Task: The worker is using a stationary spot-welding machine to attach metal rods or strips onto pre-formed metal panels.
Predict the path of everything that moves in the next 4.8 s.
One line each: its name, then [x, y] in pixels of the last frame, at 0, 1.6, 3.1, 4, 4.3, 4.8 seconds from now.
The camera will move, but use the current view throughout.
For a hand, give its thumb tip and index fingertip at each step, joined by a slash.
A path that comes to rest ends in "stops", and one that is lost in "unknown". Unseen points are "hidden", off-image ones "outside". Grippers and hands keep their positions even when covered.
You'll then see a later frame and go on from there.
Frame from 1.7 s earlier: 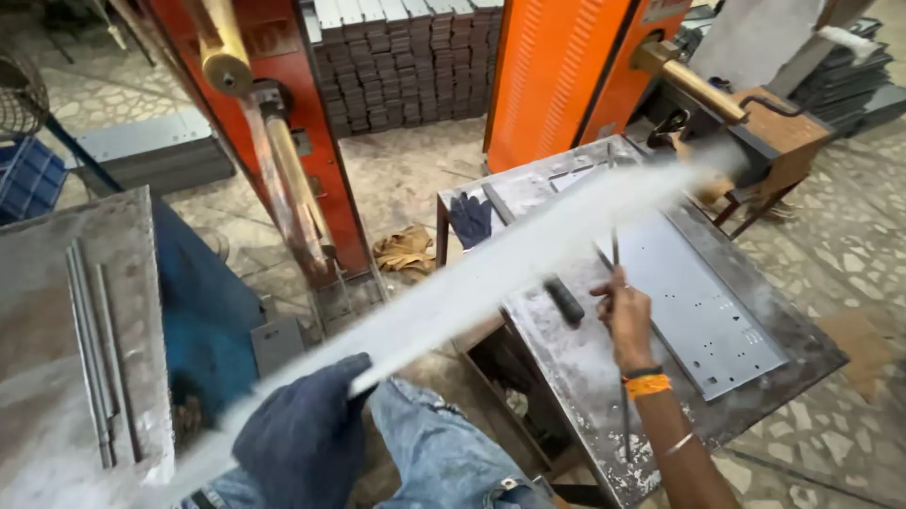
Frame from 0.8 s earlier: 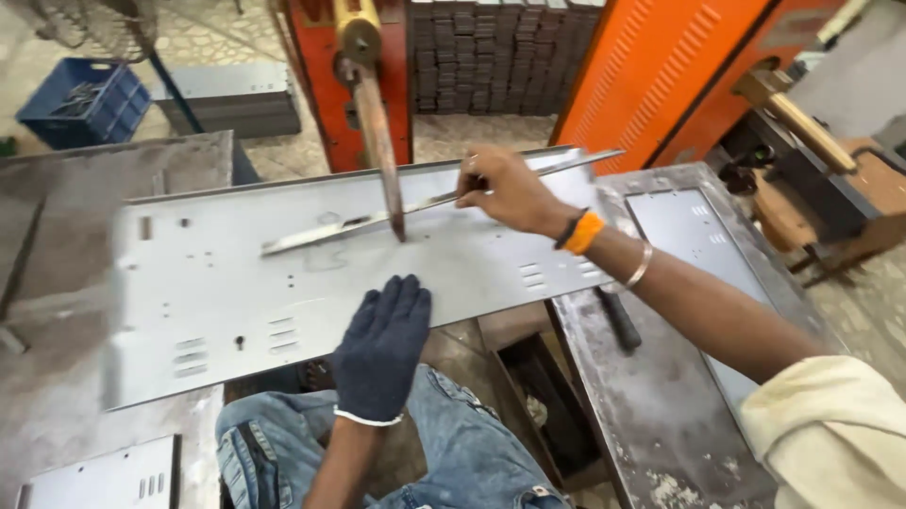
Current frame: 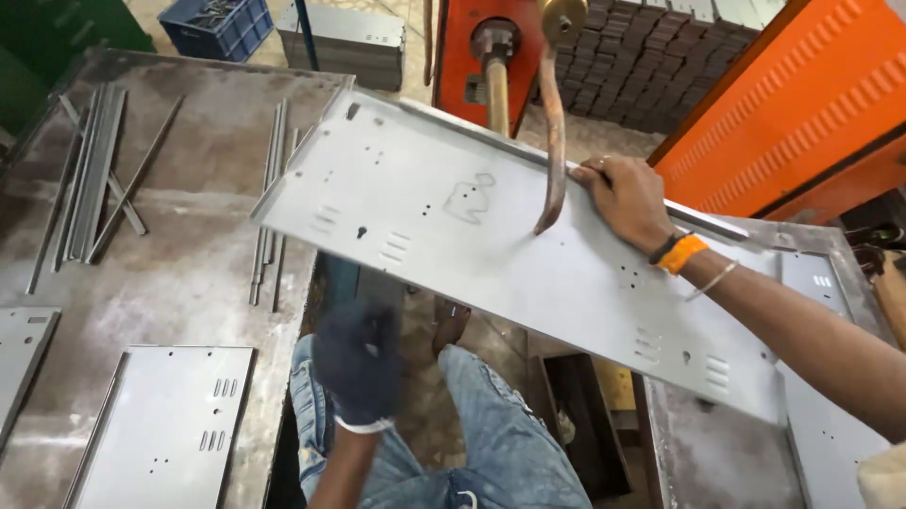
grey vented metal panel with scribble mark: [517, 252] [510, 268] [506, 261] [508, 267] [512, 325] [511, 330]
long straight metal guide bar: [573, 170] [532, 172] [516, 169] [531, 178] [544, 227] [550, 232]
thin metal channel strip: [263, 205] [320, 289] [502, 175] [516, 182] [529, 230] [536, 236]
left hand: [390, 311]/[378, 305] [169, 324]/[176, 312] [326, 174]/[329, 152] [350, 189]/[350, 178] [340, 238]/[350, 220] [342, 242]/[344, 230]
right hand: [576, 171]/[578, 171] [543, 170]/[551, 167] [554, 171]/[563, 179] [549, 178]/[569, 186] [555, 226]/[574, 233] [558, 239]/[573, 243]

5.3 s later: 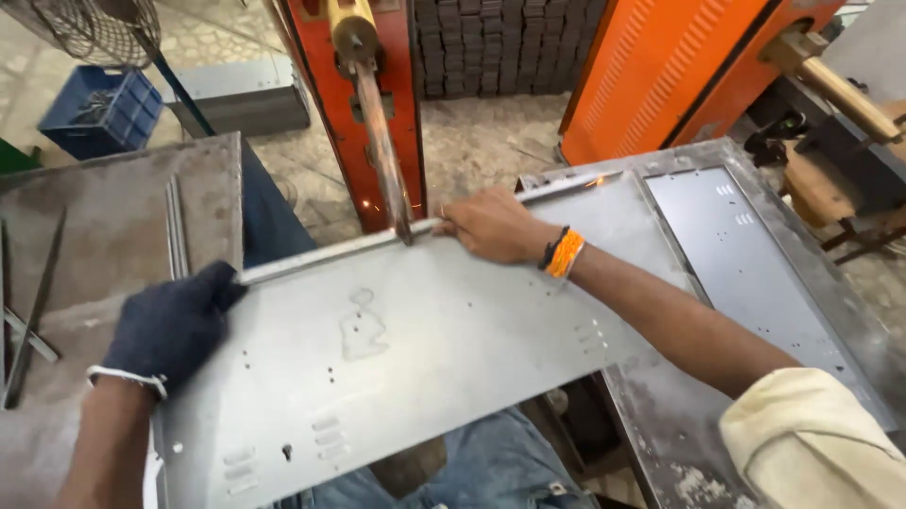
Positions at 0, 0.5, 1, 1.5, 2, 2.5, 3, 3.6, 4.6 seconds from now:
grey vented metal panel with scribble mark: [418, 325] [457, 285] [488, 286] [495, 287] [503, 286] [576, 280] [571, 281] [452, 294] [314, 340]
long straight metal guide bar: [432, 225] [466, 196] [483, 201] [492, 204] [497, 205] [562, 191] [555, 193] [454, 198] [339, 226]
thin metal channel strip: [422, 233] [454, 205] [473, 208] [480, 213] [487, 212] [554, 199] [549, 198] [445, 206] [326, 236]
left hand: [222, 300]/[226, 283] [265, 250]/[265, 229] [299, 223]/[303, 199] [312, 258]/[303, 254] [330, 248]/[313, 245] [343, 188]/[369, 212] [335, 188]/[367, 213] [298, 242]/[263, 244] [169, 277]/[126, 254]
right hand: [432, 222]/[454, 220] [466, 199]/[476, 187] [488, 211]/[519, 206] [491, 208]/[524, 207] [501, 211]/[535, 210] [558, 195]/[580, 188] [557, 201]/[583, 194] [474, 197]/[481, 183] [424, 211]/[453, 209]

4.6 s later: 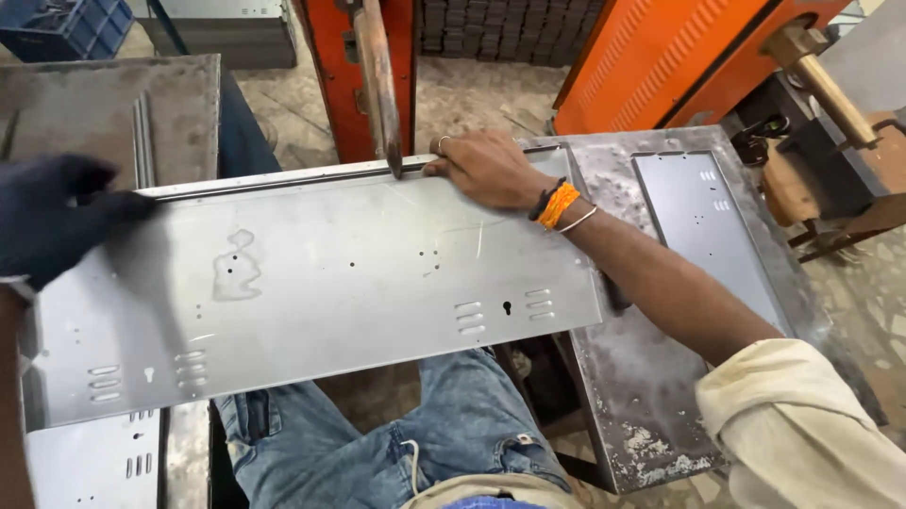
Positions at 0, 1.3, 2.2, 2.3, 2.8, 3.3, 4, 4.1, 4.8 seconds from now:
grey vented metal panel with scribble mark: [304, 283] [210, 308] [179, 280] [176, 284] [337, 436] [344, 444] [342, 438] [328, 437] outside
long straight metal guide bar: [340, 173] [237, 184] [192, 197] [191, 194] [322, 330] [346, 345] [404, 330] [477, 315] [394, 325]
thin metal channel strip: [326, 181] [218, 195] [180, 190] [180, 190] [328, 344] [345, 359] [336, 362] [314, 362] outside
left hand: [162, 202]/[117, 174] [313, 188]/[276, 198] [261, 197]/[236, 204] [264, 204]/[240, 211] [358, 332]/[321, 342] [396, 360]/[363, 357] [374, 357]/[350, 342] [363, 351]/[341, 339] outside
right hand: [426, 167]/[455, 169] [455, 171]/[451, 156] [455, 163]/[431, 129] [446, 161]/[432, 135] [501, 271]/[488, 248] [432, 349]/[433, 310] [463, 326]/[471, 313] [542, 314]/[549, 302] [448, 338]/[457, 328]

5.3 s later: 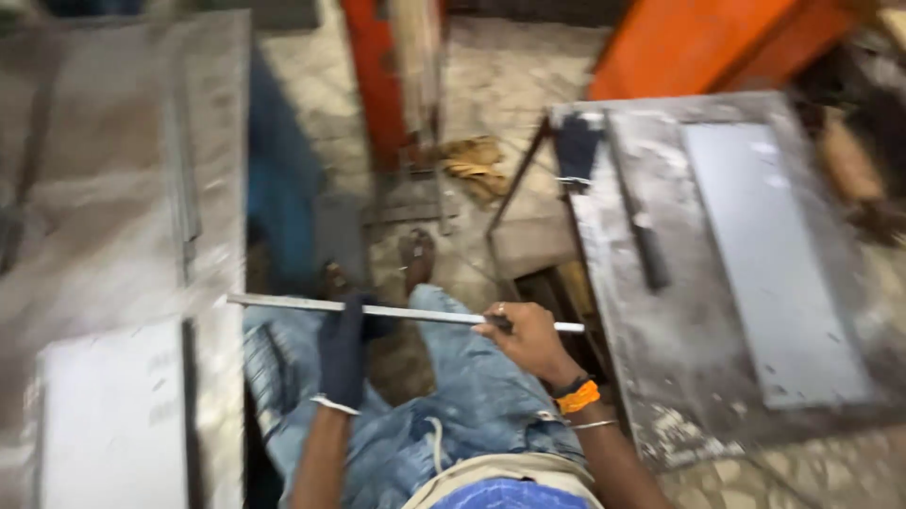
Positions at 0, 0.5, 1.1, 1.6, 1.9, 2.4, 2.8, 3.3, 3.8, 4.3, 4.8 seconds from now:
plain grey vented metal panel: [772, 259] [772, 259] [772, 259] [805, 264] [826, 210] [693, 232] [442, 164] [442, 158] [438, 162] [439, 154] [452, 152]
long straight metal guide bar: [406, 314] [670, 309] [710, 290] [826, 279] [894, 239] [847, 280] [847, 186] [502, 110] [451, 64] [477, 56] [490, 60]
left hand: [352, 304]/[369, 303] [585, 307]/[589, 304] [583, 326]/[585, 329] [568, 319]/[571, 326] [616, 250]/[610, 242] [518, 290]/[522, 267] [453, 225]/[470, 194] [444, 217]/[458, 183] [452, 223]/[459, 184] [265, 242]/[252, 233] [195, 218]/[187, 223]
right hand: [477, 327]/[489, 316] [671, 314]/[663, 308] [704, 284]/[708, 273] [810, 268]/[814, 263] [864, 259]/[884, 288] [884, 252]/[832, 267] [844, 213]/[856, 186] [508, 120]/[521, 102] [463, 66]/[483, 56] [473, 58]/[504, 74] [498, 60]/[509, 67]

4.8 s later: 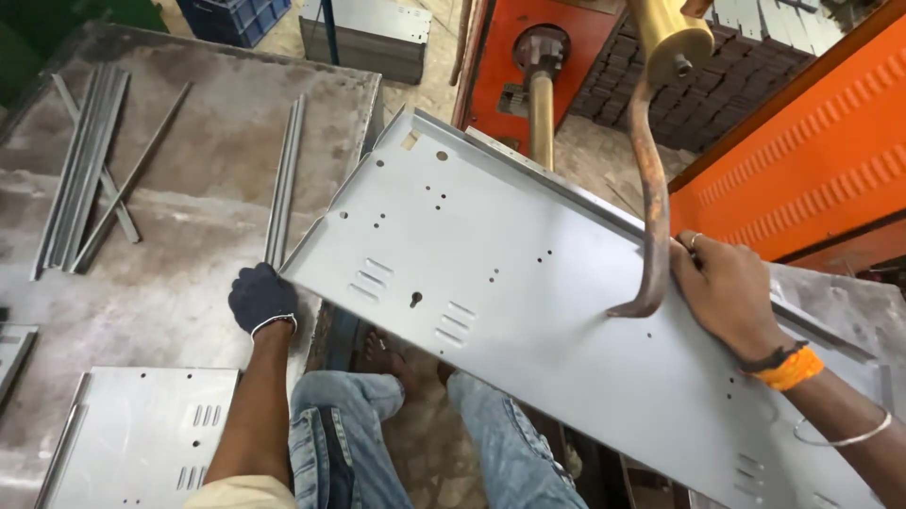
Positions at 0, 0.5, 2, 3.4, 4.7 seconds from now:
plain grey vented metal panel: [587, 318] [572, 312] [547, 337] [579, 336] [550, 391]
long straight metal guide bar: [658, 240] [646, 236] [594, 239] [601, 241] [617, 292]
thin metal channel strip: [280, 205] [276, 228] [419, 346] [592, 249] [610, 301]
left hand: [278, 278]/[269, 280] [290, 321]/[280, 315] [254, 369]/[258, 342] [390, 228]/[394, 207] [391, 287]/[381, 276]
right hand: [671, 248]/[676, 251] [661, 242]/[675, 259] [621, 236]/[622, 232] [631, 242]/[631, 230] [693, 307]/[696, 303]

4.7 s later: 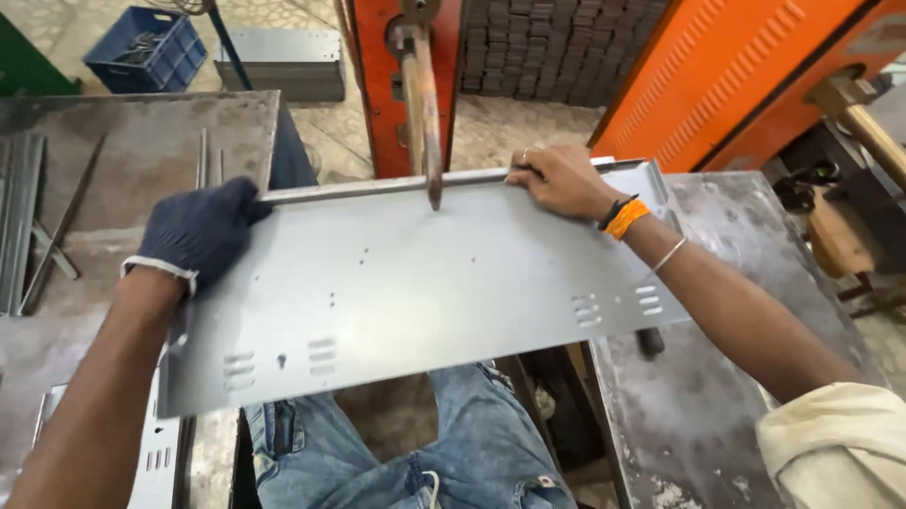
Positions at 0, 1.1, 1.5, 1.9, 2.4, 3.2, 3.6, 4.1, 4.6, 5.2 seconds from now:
plain grey vented metal panel: [425, 280] [488, 298] [494, 299] [511, 302] [529, 301] [595, 285] [440, 295] [328, 311] [324, 305] [224, 335]
long straight metal guide bar: [446, 180] [507, 200] [521, 204] [531, 205] [545, 206] [598, 196] [475, 195] [356, 211] [348, 212] [258, 227]
thin metal channel strip: [439, 187] [496, 206] [507, 209] [520, 211] [534, 212] [588, 202] [464, 201] [349, 216] [341, 217] [250, 233]
left hand: [256, 213]/[250, 209] [319, 225]/[318, 210] [329, 218]/[330, 212] [356, 217]/[348, 215] [379, 215]/[357, 217] [398, 180]/[411, 194] [287, 219]/[275, 217] [363, 232]/[347, 205] [407, 216]/[378, 219] [318, 234]/[275, 244]
right hand: [509, 178]/[518, 177] [508, 206]/[531, 204] [538, 209]/[553, 204] [551, 209]/[563, 205] [568, 207]/[585, 205] [608, 202]/[632, 202] [540, 197]/[550, 186] [470, 211]/[483, 212] [461, 214]/[469, 210] [469, 209]/[475, 206]

